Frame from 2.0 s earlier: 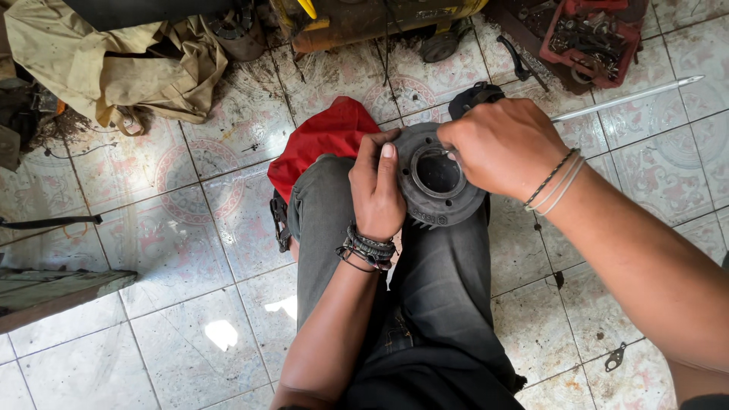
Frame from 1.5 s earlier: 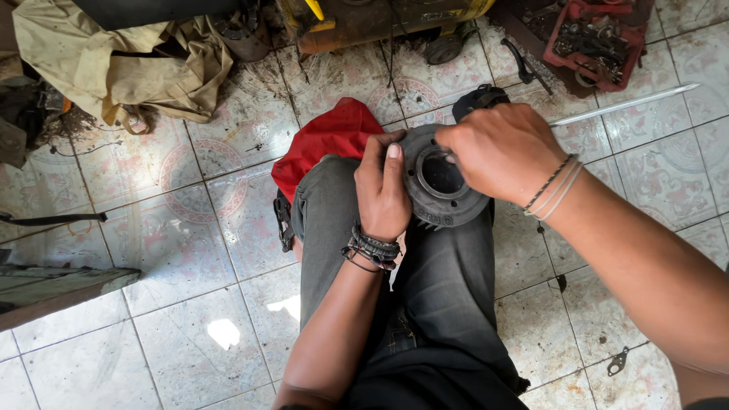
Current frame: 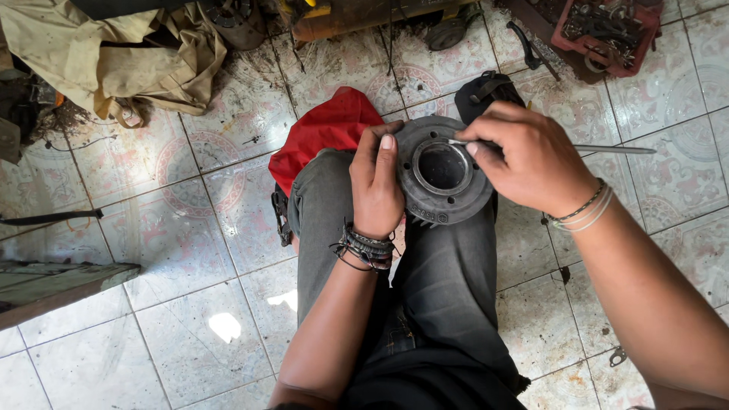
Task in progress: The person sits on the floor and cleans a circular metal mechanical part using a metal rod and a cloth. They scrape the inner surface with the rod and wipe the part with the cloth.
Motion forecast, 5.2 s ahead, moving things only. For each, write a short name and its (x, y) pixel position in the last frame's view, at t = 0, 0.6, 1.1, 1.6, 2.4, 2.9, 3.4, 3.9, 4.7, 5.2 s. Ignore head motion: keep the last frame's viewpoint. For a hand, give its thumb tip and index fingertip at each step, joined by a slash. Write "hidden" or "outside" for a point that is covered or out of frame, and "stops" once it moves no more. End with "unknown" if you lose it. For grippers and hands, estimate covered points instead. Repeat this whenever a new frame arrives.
round finned metal cylinder part: (442, 169) (437, 168) (435, 168) (439, 165) (439, 165) (442, 169) (439, 166) (430, 157) stops
long thin metal scraping rod: (558, 147) (558, 168) (548, 163) (552, 142) (537, 118) (517, 97) (473, 100) (558, 160) (541, 136) (547, 129)
left hand: (386, 135)/(401, 120) (384, 136)/(398, 123) (383, 136)/(396, 124) (383, 132)/(399, 122) (383, 130)/(399, 120) (385, 131)/(403, 121) (388, 112)/(416, 110) (390, 86)/(431, 99) (383, 87)/(419, 104) (386, 84)/(421, 98)
right hand: (474, 141)/(464, 145) (460, 155)/(454, 151) (451, 150)/(441, 150) (457, 144)/(450, 145) (447, 140)/(438, 149) (428, 138)/(428, 144) (474, 108)/(475, 101) (465, 145)/(458, 141) (451, 137)/(438, 128) (450, 132)/(446, 129)

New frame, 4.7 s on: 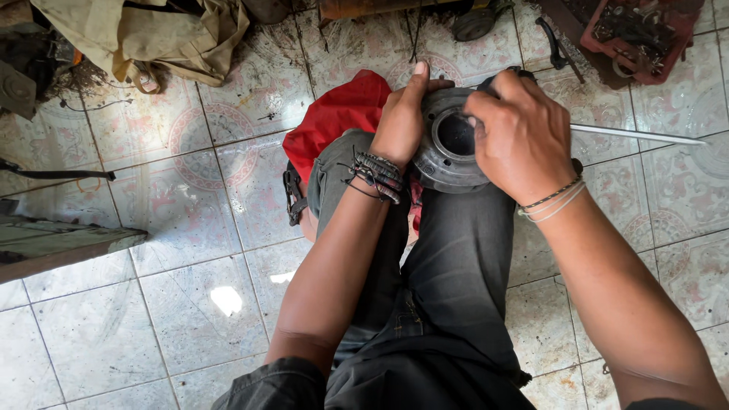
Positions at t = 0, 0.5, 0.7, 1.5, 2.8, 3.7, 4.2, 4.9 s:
long thin metal scraping rod: (581, 128) (587, 121) (585, 111) (586, 72) (573, 84) (554, 75) (584, 112) (603, 85)
right hand: (485, 123)/(472, 112) (484, 118)/(480, 115) (477, 113)/(473, 115) (467, 119)/(463, 108) (465, 115)/(467, 116) (453, 114)/(451, 115) (477, 119)/(474, 120) (484, 110)/(479, 120)

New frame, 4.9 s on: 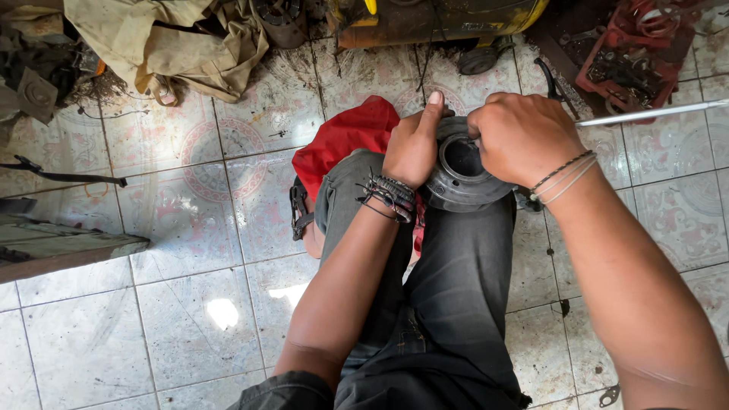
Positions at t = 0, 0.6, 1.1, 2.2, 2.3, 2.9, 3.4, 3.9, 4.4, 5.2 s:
round finned metal cylinder part: (465, 161) (468, 163) (467, 162) (469, 162) (468, 163) (466, 163) (467, 162) (469, 162) (467, 161) (473, 173)
long thin metal scraping rod: (598, 121) (611, 129) (611, 116) (584, 96) (598, 95) (597, 94) (577, 90) (601, 87) (581, 90) (524, 154)
left hand: (438, 93)/(453, 116) (435, 93)/(452, 115) (439, 93)/(451, 116) (437, 95)/(450, 128) (437, 97)/(450, 120) (437, 96)/(437, 146) (439, 97)/(441, 145) (440, 98)/(442, 142) (436, 95)/(439, 145) (433, 107)/(466, 117)
right hand: (489, 138)/(484, 147) (492, 141)/(485, 141) (495, 141)/(491, 149) (485, 138)/(470, 140) (484, 147)/(479, 142) (485, 148)/(482, 143) (486, 131)/(474, 139) (486, 143)/(480, 139) (477, 144)/(470, 142) (529, 159)/(523, 145)

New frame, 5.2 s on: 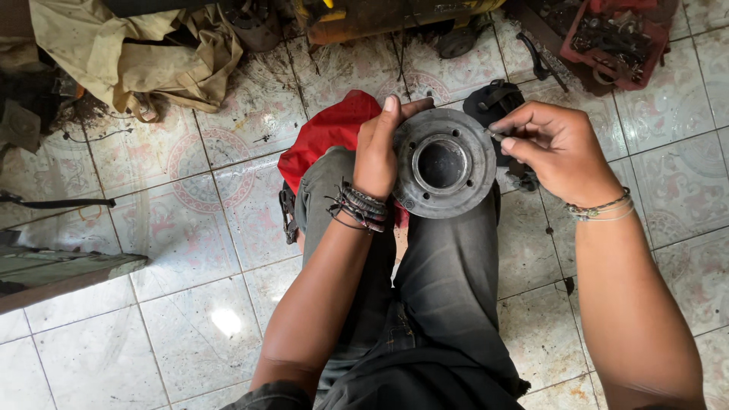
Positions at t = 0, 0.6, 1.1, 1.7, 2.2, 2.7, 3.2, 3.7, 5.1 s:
round finned metal cylinder part: (443, 163) (445, 165) (373, 118) (360, 156) (364, 138) (369, 119) (426, 103) (422, 106) (414, 120)
long thin metal scraping rod: (498, 137) (536, 102) (456, 84) (388, 224) stops
small dark abrasive cloth: hidden hidden hidden hidden hidden (445, 98) (499, 75) (436, 101) (421, 107)
left hand: (392, 99)/(432, 105) (412, 123)/(422, 129) (323, 109)/(332, 105) (324, 148)/(327, 152) (325, 132)/(338, 132) (327, 118)/(341, 107) (373, 83)/(396, 78) (374, 96)/(381, 87) (373, 103)/(371, 95)
right hand: (502, 142)/(493, 129) (527, 111)/(535, 98) (453, 53)/(444, 64) (388, 178)/(388, 182) (391, 165)/(394, 159) (453, 96)/(452, 81) (490, 84)/(501, 69) (427, 99)/(425, 89) (411, 102)/(413, 97)

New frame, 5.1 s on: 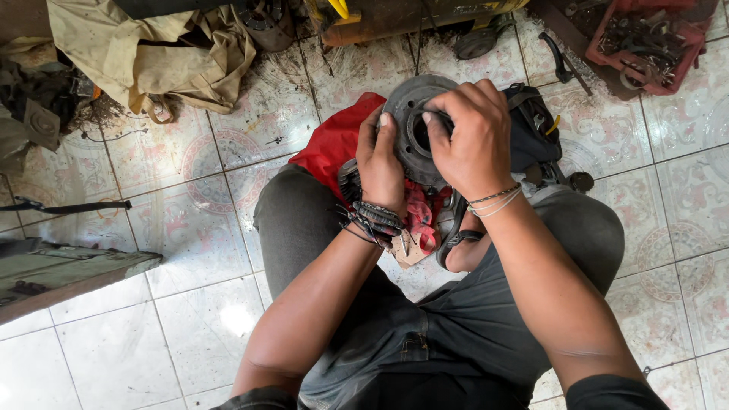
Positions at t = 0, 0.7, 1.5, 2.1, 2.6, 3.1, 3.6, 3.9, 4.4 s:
small dark abrasive cloth: (439, 121) (433, 128) (440, 118) (435, 117) (430, 135) (437, 122) (472, 106) (447, 121) (437, 120)
left hand: (388, 113)/(386, 103) (377, 121)/(387, 114) (385, 120)/(389, 109) (385, 120)/(388, 111) (383, 119)/(397, 126) (386, 122)/(393, 119) (373, 120)/(390, 113) (383, 123)/(393, 118) (389, 124)/(385, 110)
right hand: (428, 115)/(430, 111) (418, 127)/(420, 127) (435, 116)/(437, 115) (432, 114)/(434, 113) (417, 127)/(421, 127) (436, 124)/(436, 118) (457, 105)/(460, 105) (430, 121)/(438, 119) (430, 120)/(431, 120)

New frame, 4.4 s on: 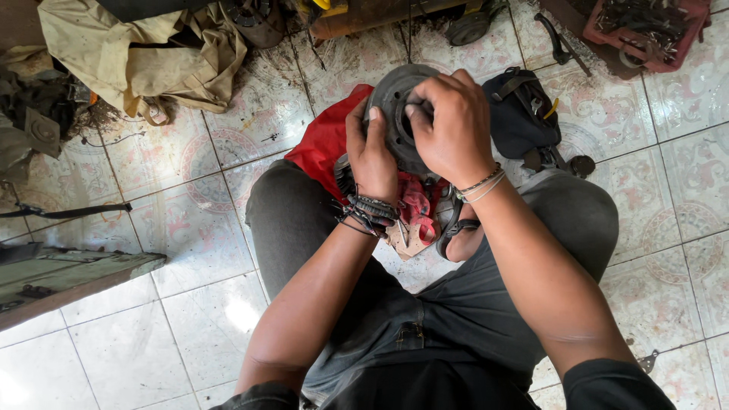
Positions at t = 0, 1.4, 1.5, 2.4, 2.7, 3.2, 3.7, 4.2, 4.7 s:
round finned metal cylinder part: (417, 120) (415, 125) (414, 123) (412, 125) (413, 128) (414, 121) (441, 133) (413, 120) (413, 126)
small dark abrasive cloth: (421, 107) (430, 96) (459, 75) (415, 120) (416, 122) (435, 86) (473, 61) (429, 116) (417, 119)
left hand: (374, 114)/(371, 100) (368, 114)/(371, 102) (363, 114)/(375, 111) (364, 115)/(374, 108) (367, 115)/(375, 109) (366, 113)/(371, 104) (390, 115)/(399, 121) (361, 103)/(399, 92) (375, 111)/(386, 110)
right hand: (414, 108)/(415, 108) (419, 89)/(423, 92) (446, 72)/(449, 72) (399, 123)/(399, 120) (404, 121)/(406, 122) (427, 78)/(431, 80) (482, 58)/(488, 53) (411, 111)/(417, 110) (405, 116)/(412, 112)

